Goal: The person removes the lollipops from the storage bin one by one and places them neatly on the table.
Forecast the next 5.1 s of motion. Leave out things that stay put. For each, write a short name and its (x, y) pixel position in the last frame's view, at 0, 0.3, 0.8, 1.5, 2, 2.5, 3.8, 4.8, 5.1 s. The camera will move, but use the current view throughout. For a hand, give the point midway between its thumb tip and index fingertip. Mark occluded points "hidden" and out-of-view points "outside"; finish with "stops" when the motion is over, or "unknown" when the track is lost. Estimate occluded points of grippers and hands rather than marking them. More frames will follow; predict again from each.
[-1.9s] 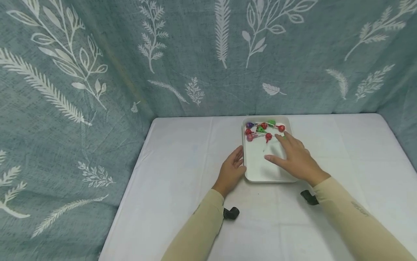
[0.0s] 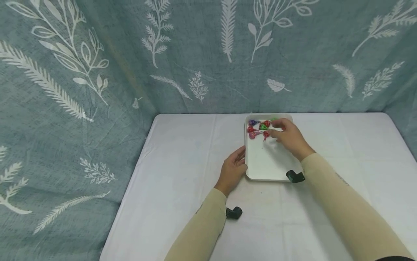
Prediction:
red lollipop: (266, 136) (265, 137) (265, 136) (265, 136) (268, 133) (269, 131) (283, 121) (308, 122) (311, 122)
right hand: (260, 127) (258, 129) (255, 133) (256, 134) (256, 132) (256, 130) (271, 120) (294, 121) (298, 121)

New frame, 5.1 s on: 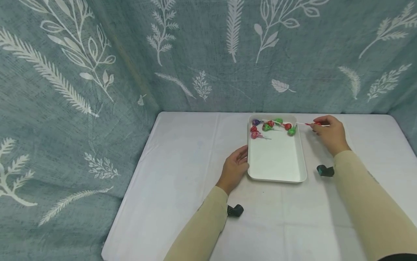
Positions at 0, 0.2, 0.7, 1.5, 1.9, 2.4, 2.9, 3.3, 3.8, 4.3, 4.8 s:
right hand: (301, 122) (303, 123) (306, 127) (305, 128) (305, 129) (307, 130) (312, 128) (312, 124) (300, 123) (290, 121) (281, 120)

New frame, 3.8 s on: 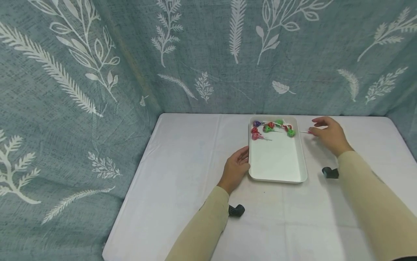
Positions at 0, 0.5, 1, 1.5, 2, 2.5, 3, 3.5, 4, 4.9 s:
green lollipop: (291, 133) (291, 133) (291, 133) (291, 133) (287, 132) (284, 131) (280, 130) (280, 134) (282, 126) (286, 123)
right hand: (300, 125) (290, 123) (281, 122) (274, 122) (271, 125) (273, 128) (270, 130) (267, 133) (269, 129) (275, 123)

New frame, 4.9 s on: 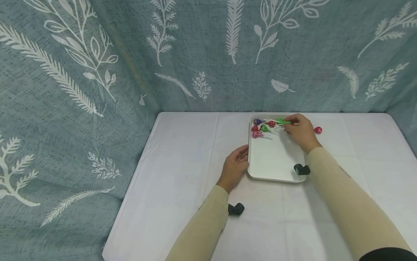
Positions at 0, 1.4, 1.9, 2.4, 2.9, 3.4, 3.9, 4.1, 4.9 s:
green lollipop: (285, 123) (307, 128) (314, 131) (320, 133) stops
right hand: (274, 122) (294, 125) (301, 129) (308, 131) (308, 135) stops

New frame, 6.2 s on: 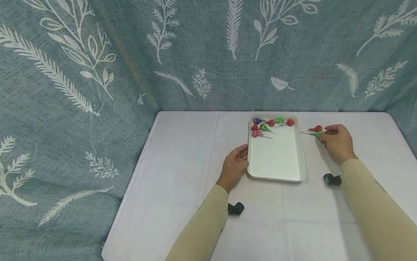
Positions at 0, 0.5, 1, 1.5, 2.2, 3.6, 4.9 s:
right hand: (311, 131) (308, 126) (300, 124) (289, 123) (279, 120) (252, 131) (245, 136)

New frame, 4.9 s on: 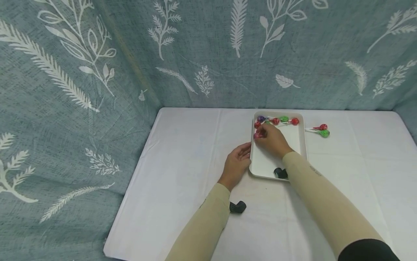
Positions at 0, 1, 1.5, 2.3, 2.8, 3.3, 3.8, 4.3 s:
pink lollipop: (257, 136) (272, 127) (278, 126) (291, 125) (300, 124) (307, 128) (312, 133) (318, 134)
right hand: (247, 135) (261, 126) (267, 126) (279, 123) (287, 122) (295, 125) (302, 129) (308, 132)

